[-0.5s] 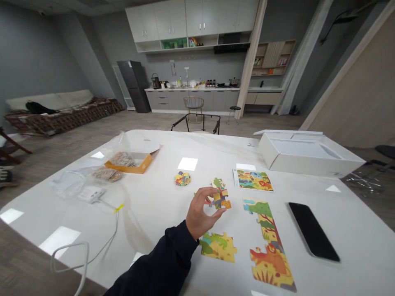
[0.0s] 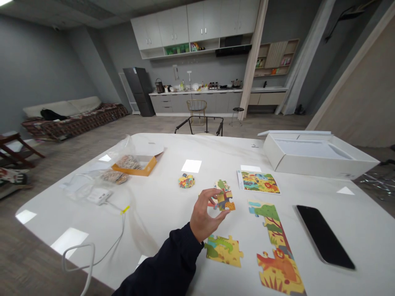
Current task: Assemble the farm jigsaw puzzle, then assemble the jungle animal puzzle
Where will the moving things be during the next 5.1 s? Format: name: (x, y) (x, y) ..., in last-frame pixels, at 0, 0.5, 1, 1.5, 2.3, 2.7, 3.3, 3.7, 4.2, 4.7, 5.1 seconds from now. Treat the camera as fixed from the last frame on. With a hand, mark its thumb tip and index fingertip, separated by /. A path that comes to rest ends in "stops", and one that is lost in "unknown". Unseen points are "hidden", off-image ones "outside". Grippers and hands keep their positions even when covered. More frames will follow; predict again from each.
orange and brown puzzle piece: (225, 201) (223, 198) (234, 210) (235, 209) (211, 202) (188, 217) (189, 223) (194, 210) (193, 201) (191, 204) (190, 211)
left hand: (226, 209)/(220, 193) (224, 207)/(218, 191) (231, 219)/(229, 198) (231, 217)/(229, 198) (209, 207)/(207, 198) (184, 225)/(185, 218) (189, 229)/(191, 217) (194, 217)/(194, 208) (192, 206)/(195, 201) (190, 208)/(194, 198) (190, 216)/(193, 204)

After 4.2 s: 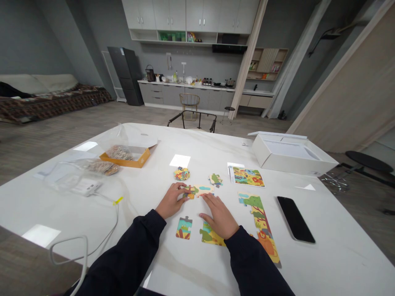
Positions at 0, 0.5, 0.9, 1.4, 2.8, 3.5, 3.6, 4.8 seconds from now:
orange and brown puzzle piece: (190, 192) (188, 195) (188, 201) (188, 201) (197, 204) (194, 202) (194, 202) hidden
left hand: (188, 198)/(192, 192) (187, 199)/(191, 189) (187, 206)/(190, 195) (189, 208)/(190, 197) (196, 211)/(197, 196) (193, 209)/(194, 195) (194, 206)/(194, 193) (218, 180)/(217, 171)

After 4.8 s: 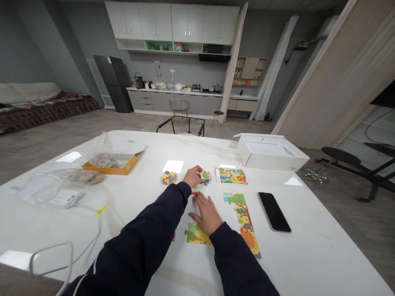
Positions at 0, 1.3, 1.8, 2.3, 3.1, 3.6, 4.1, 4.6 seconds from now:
green treetop puzzle piece: (205, 176) (174, 189) (180, 191) stops
left hand: (204, 181)/(203, 173) (171, 194)/(173, 187) (180, 194)/(185, 193) (178, 196)/(184, 195) stops
right hand: (191, 214)/(192, 198) (192, 213)/(194, 196) (195, 210)/(197, 196) (195, 208)/(195, 197) (195, 208)/(196, 198) (197, 206)/(198, 199) stops

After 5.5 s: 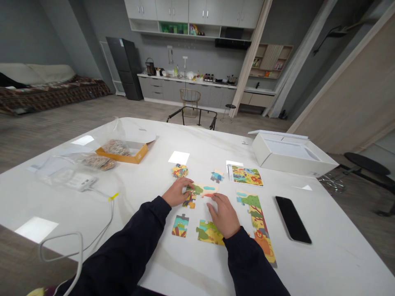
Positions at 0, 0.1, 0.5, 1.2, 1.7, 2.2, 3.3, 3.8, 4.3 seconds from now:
blue elephant puzzle piece: (217, 176) (217, 176) (217, 176) (218, 176) (225, 194) (222, 193) (220, 192) (223, 192) (223, 192)
left hand: (190, 191)/(194, 190) (192, 193)/(195, 190) (195, 198)/(196, 189) (218, 180)/(220, 174) (225, 199)/(227, 186) (211, 201)/(215, 191) (207, 201)/(211, 196) (212, 182)/(217, 177) (214, 179)/(219, 172)
right hand: (210, 203)/(209, 198) (211, 203)/(209, 198) (210, 203)/(209, 195) (212, 203)/(212, 194) (234, 196)/(229, 190) (225, 200)/(222, 192) (222, 199)/(217, 193) (242, 194)/(237, 191) (265, 196)/(258, 193)

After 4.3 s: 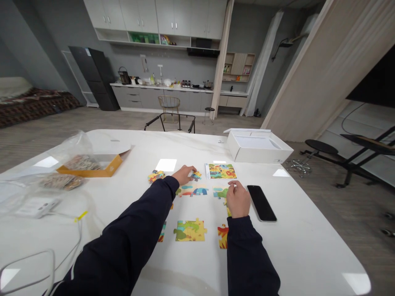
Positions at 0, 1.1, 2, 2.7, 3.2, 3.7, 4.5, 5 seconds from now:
yellow, blue and gray puzzle piece: (196, 175) (170, 195) (176, 204) (144, 208) (157, 213) (158, 214) (162, 216) (162, 216)
left hand: (192, 180)/(196, 172) (168, 199)/(166, 187) (174, 210)/(177, 191) (139, 218)/(141, 204) (149, 222)/(150, 203) (150, 220)/(153, 207) (155, 221)/(163, 213) (156, 220)/(163, 212)
right hand: (234, 187)/(229, 185) (226, 190)/(222, 189) (187, 216)/(183, 199) (180, 217)/(176, 199) (173, 212)/(168, 202) (173, 210)/(170, 200) (168, 216)/(164, 204) (168, 216)/(164, 202)

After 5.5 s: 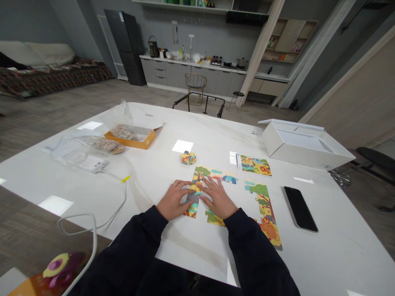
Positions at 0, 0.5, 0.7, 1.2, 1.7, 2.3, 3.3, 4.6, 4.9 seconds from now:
lion and tree puzzle section: (267, 213) (267, 213) (267, 213) (267, 213) (269, 216) (267, 217) (271, 222) (268, 216) (268, 216)
left hand: (191, 201)/(197, 192) (192, 202)/(196, 194) (192, 201)/(196, 194) (193, 197)/(197, 188) (209, 186)/(214, 176) (231, 183)/(233, 176) (195, 218)/(201, 199) (199, 225)/(206, 208) (199, 225)/(206, 208)
right hand: (201, 197)/(196, 184) (232, 182)/(228, 175) (234, 184)/(229, 180) (247, 182)/(243, 175) (262, 186)/(258, 179) (248, 191)/(247, 181) (245, 202)/(244, 190) (216, 229)/(211, 215) (217, 229)/(211, 215)

